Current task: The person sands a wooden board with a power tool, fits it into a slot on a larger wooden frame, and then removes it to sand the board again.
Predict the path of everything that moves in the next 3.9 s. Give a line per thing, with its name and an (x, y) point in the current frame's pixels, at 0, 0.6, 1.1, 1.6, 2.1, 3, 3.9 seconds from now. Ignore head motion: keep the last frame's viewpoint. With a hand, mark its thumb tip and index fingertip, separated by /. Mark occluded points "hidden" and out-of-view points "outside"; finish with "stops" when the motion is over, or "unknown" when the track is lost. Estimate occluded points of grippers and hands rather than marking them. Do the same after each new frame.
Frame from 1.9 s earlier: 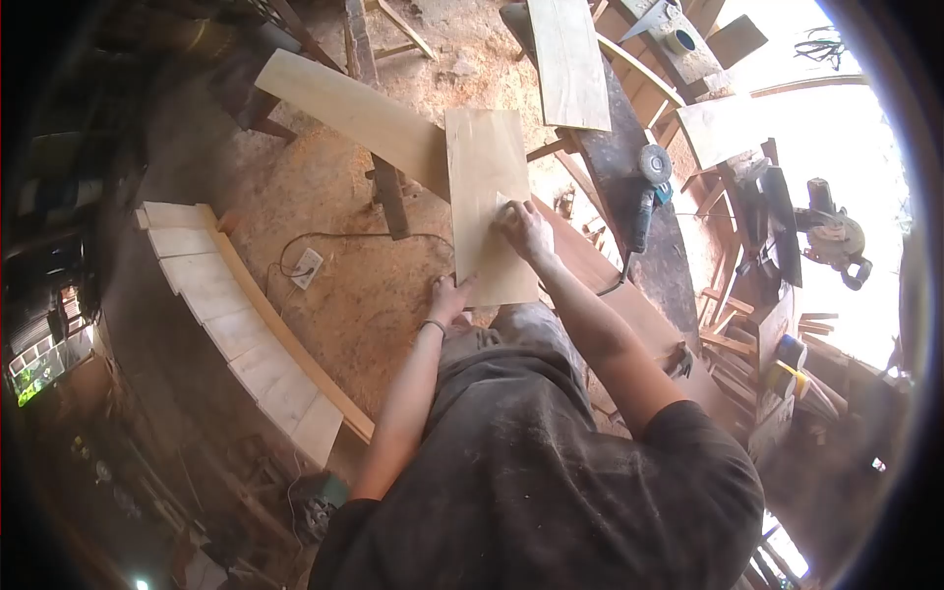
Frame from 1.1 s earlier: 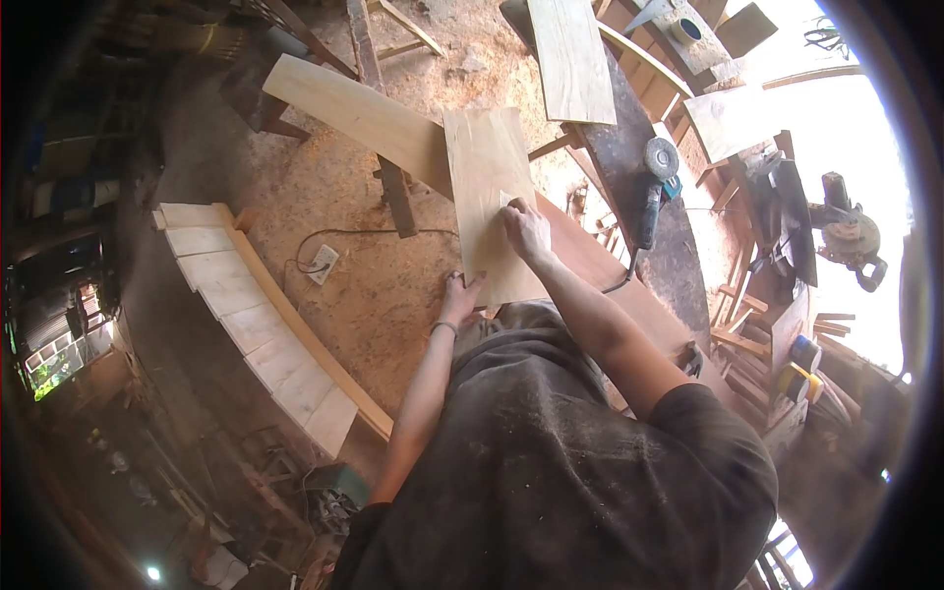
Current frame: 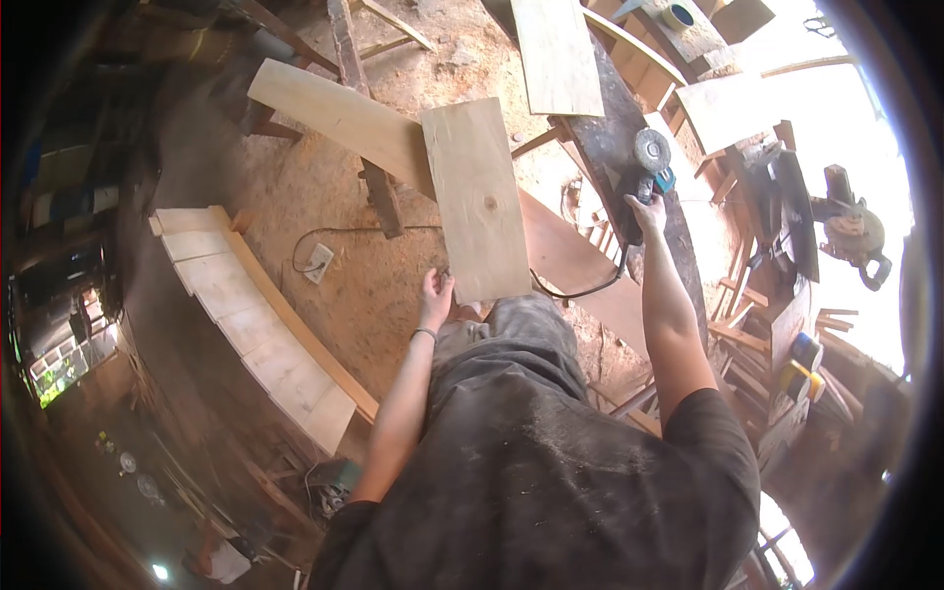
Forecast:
angle grinder with sanding disc: (649, 177) (595, 217) (569, 248) (559, 222) (514, 236) (535, 243) (665, 257)
left hand: (452, 276)/(437, 270) (582, 300)/(558, 252) (564, 350)/(574, 336) (535, 308)/(537, 293) (472, 270)/(446, 247) (468, 271)/(439, 253) (639, 322)/(622, 283)
right hand: (626, 195)/(646, 194) (577, 238)/(574, 215) (614, 242)/(573, 229) (555, 225)/(559, 217) (511, 250)/(532, 229) (528, 249)/(545, 233) (681, 258)/(652, 242)

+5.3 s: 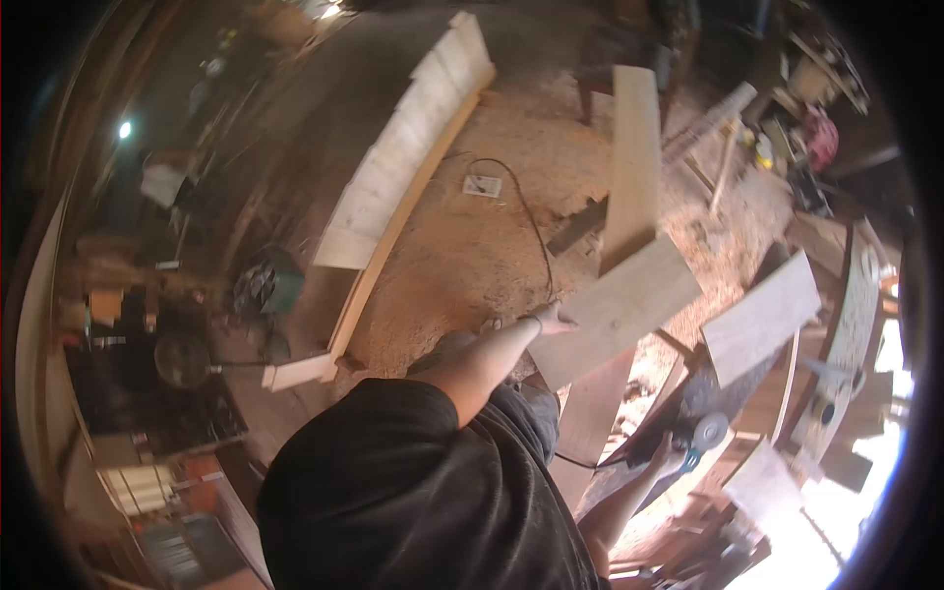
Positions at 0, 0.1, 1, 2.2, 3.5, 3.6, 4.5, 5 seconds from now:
light wooden board with a knot: (617, 310) (610, 315) (405, 337) (292, 305) (299, 278) (297, 277) (299, 280) (308, 283)
angle grinder with sanding disc: (690, 447) (692, 445) (703, 427) stops
left hand: (576, 330)/(559, 303) (577, 332)/(554, 313) (434, 343)/(442, 353) (324, 322)/(336, 323) (318, 293)/(329, 300) (317, 292)/(327, 298) (317, 293)/(329, 302) (333, 301)/(342, 307)
right hand: (668, 430)/(684, 439) (668, 429)/(684, 439) (442, 360)/(460, 350) (316, 300)/(328, 291) (316, 272)/(321, 279) (313, 270)/(320, 279) (316, 276)/(319, 279) (319, 277)/(324, 281)

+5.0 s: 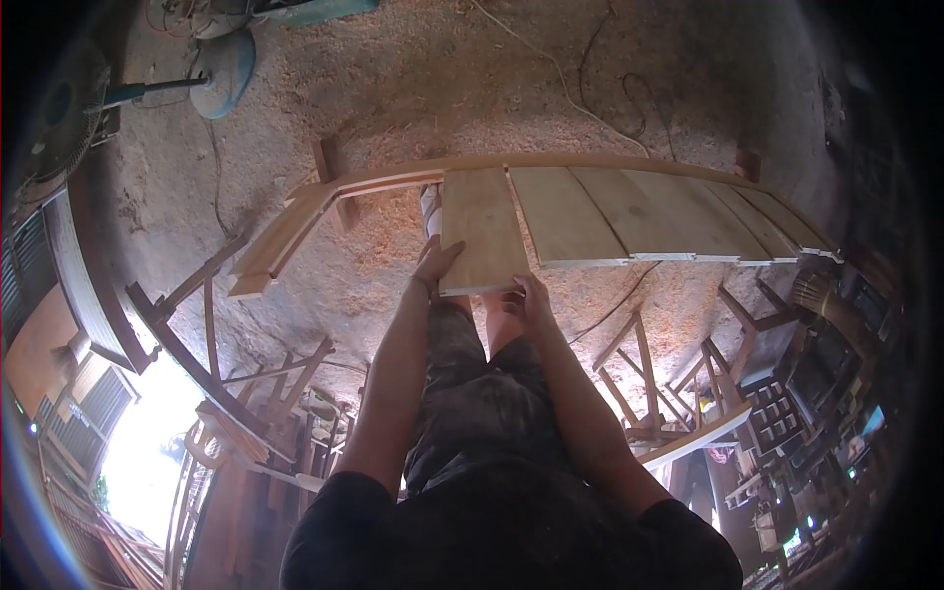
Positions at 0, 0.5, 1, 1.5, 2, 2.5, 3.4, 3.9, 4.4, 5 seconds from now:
light wooden board with a knot: (481, 230) (480, 226) (491, 212) (506, 218) (508, 229) (503, 221) (504, 221) (499, 211) (499, 210) (502, 229)
left hand: (463, 243)/(456, 241) (467, 235)/(453, 236) (499, 272)/(495, 233) (490, 260)/(496, 224) (488, 251)/(480, 230) (490, 236)/(491, 215) (488, 237)/(483, 217) (479, 228)/(476, 206) (485, 225)/(477, 200) (486, 246)/(464, 229)
right hand: (518, 275)/(511, 272) (517, 261)/(508, 272) (517, 253)/(501, 263) (550, 314)/(539, 314) (476, 374)/(470, 373) (459, 387)/(453, 383) (458, 400)/(455, 397) (458, 406)/(453, 402) (438, 410)/(435, 404) (438, 418)/(434, 410)

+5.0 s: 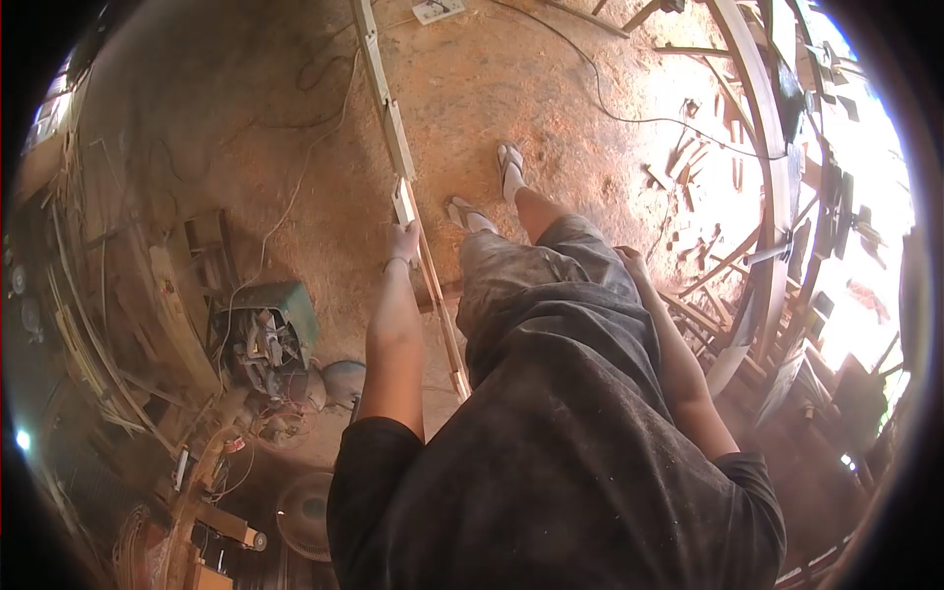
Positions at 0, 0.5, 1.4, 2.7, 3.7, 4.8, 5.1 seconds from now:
light wooden board with a knot: (404, 205) (409, 247) (452, 254) (431, 199) (432, 199) (408, 211) (397, 215)
left hand: (416, 218)/(412, 232) (380, 290)/(386, 288) (420, 267)/(438, 249) (417, 223)/(417, 215) (434, 217)/(428, 224) (403, 227)/(413, 218) (383, 237)/(389, 230)
right hand: (613, 249)/(610, 250) (596, 231)/(598, 231) (482, 305)/(461, 302) (494, 239)/(493, 219) (442, 211)/(454, 210) (397, 229)/(404, 228) (388, 229)/(397, 224)

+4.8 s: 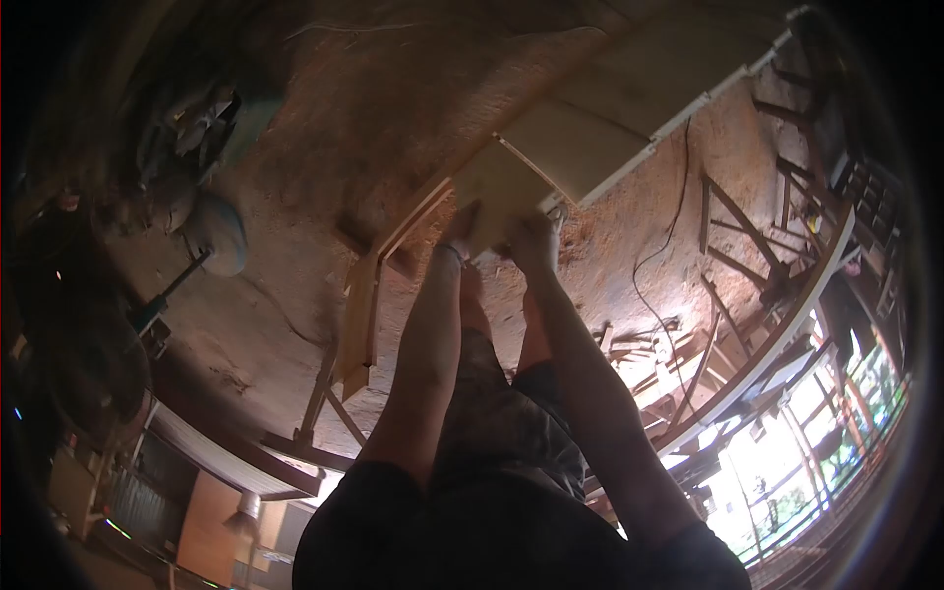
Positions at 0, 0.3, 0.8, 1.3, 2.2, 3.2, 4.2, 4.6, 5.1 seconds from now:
light wooden board with a knot: (501, 195) (488, 188) (492, 190) (500, 214) (743, 424) (750, 343) (761, 355) stops
angle grinder with sanding disc: hidden hidden hidden (735, 408) (735, 408) (735, 408) (735, 410) (766, 450) (779, 483)
left hand: (475, 196)/(488, 198) (452, 183)/(458, 180) (529, 195)/(503, 195) (530, 235)/(513, 219) (747, 445)/(748, 427) (788, 330)/(796, 307) (758, 392)/(758, 382) (755, 459)/(769, 444) (774, 490)/(772, 485)
right hand: (506, 216)/(504, 218) (501, 205)/(504, 208) (502, 237)/(506, 227) (582, 398)/(579, 394) (602, 432)/(596, 427) (682, 426)/(677, 422) (740, 406)/(732, 407) (772, 446)/(770, 439) (772, 491)/(780, 484)

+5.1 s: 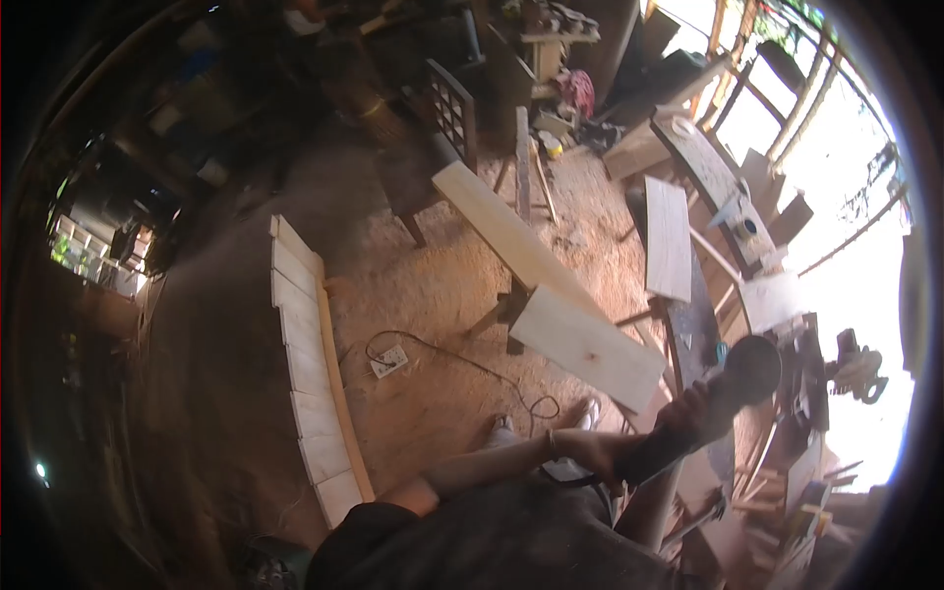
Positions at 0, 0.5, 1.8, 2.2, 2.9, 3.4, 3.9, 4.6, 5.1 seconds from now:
angle grinder with sanding disc: (699, 410) (717, 385) (656, 413) (652, 415) (643, 403) (645, 405) (655, 375) (665, 381) (670, 377)
left hand: (621, 491)/(657, 460) (626, 423)/(623, 390) (595, 386)/(601, 338) (592, 388)/(600, 339) unknown
right hand: (727, 414)/(709, 400) (720, 381)/(715, 379) (650, 424)/(662, 426) (644, 425)/(661, 424) (635, 413)/(650, 408) (640, 420)/(652, 415) (648, 390)/(658, 388) (656, 392)/(667, 392) (663, 387)/(670, 387)

